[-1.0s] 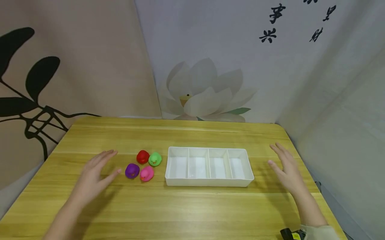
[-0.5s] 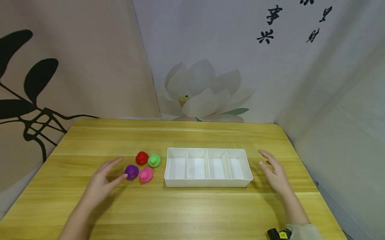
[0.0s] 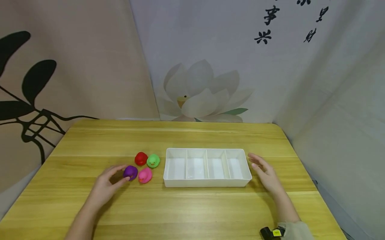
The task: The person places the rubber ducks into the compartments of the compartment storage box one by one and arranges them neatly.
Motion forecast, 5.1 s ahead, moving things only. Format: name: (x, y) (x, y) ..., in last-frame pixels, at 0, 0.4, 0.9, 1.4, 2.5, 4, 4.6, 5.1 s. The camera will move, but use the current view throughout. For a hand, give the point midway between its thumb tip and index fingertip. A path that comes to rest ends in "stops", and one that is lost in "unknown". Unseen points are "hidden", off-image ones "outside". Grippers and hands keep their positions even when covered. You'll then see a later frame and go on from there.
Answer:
purple rubber duck: (131, 173) (130, 173) (131, 173) (131, 172) (151, 164) (200, 165) (215, 164) (226, 162)
left hand: (126, 172) (128, 172) (129, 172) (128, 170) (149, 164) (200, 166) (216, 164) (228, 163)

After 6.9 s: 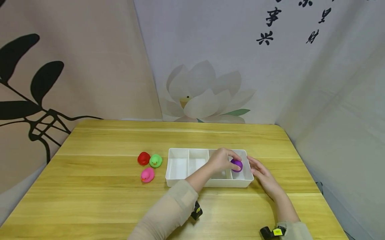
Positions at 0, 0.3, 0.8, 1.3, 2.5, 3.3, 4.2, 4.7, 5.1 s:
left hand: (237, 164) (238, 167) (238, 167) (237, 168) (235, 163) (207, 167) (158, 168) (144, 171) (142, 174)

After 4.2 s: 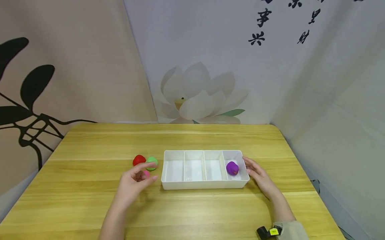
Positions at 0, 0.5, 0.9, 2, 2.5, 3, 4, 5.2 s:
pink rubber duck: (145, 175) (145, 175) (145, 175) (142, 178) (141, 176) (141, 175) (169, 166) (203, 166)
left hand: (153, 171) (139, 174) (137, 178) (138, 179) (137, 177) (139, 175) (167, 169) (202, 168)

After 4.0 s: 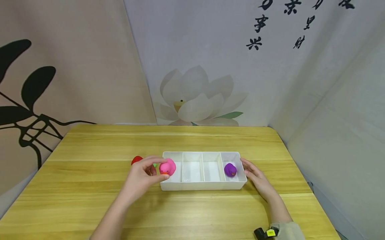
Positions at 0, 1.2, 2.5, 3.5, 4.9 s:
pink rubber duck: (167, 167) (201, 167) (211, 166) (212, 169) (212, 170)
left hand: (165, 170) (200, 169) (210, 167) stops

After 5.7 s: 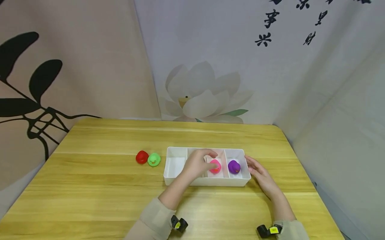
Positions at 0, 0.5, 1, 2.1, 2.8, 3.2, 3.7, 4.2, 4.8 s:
red rubber duck: (142, 157) (142, 157) (142, 157) (142, 157) (141, 157) (142, 157) (141, 156) (142, 152) (153, 152)
left hand: (213, 160) (201, 161) (174, 158) (139, 156) (138, 158) (140, 157) (138, 156) (139, 153) (150, 154)

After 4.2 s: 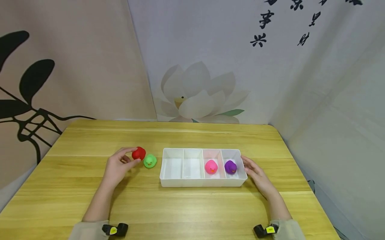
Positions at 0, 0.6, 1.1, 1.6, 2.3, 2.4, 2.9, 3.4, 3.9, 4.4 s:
red rubber duck: (138, 154) (149, 154) (166, 160) (178, 163) (188, 164) (190, 163) (191, 164) (192, 165) stops
left hand: (136, 154) (146, 155) (162, 162) (175, 165) (185, 165) (187, 165) (189, 165) (190, 166) (191, 168) (191, 169)

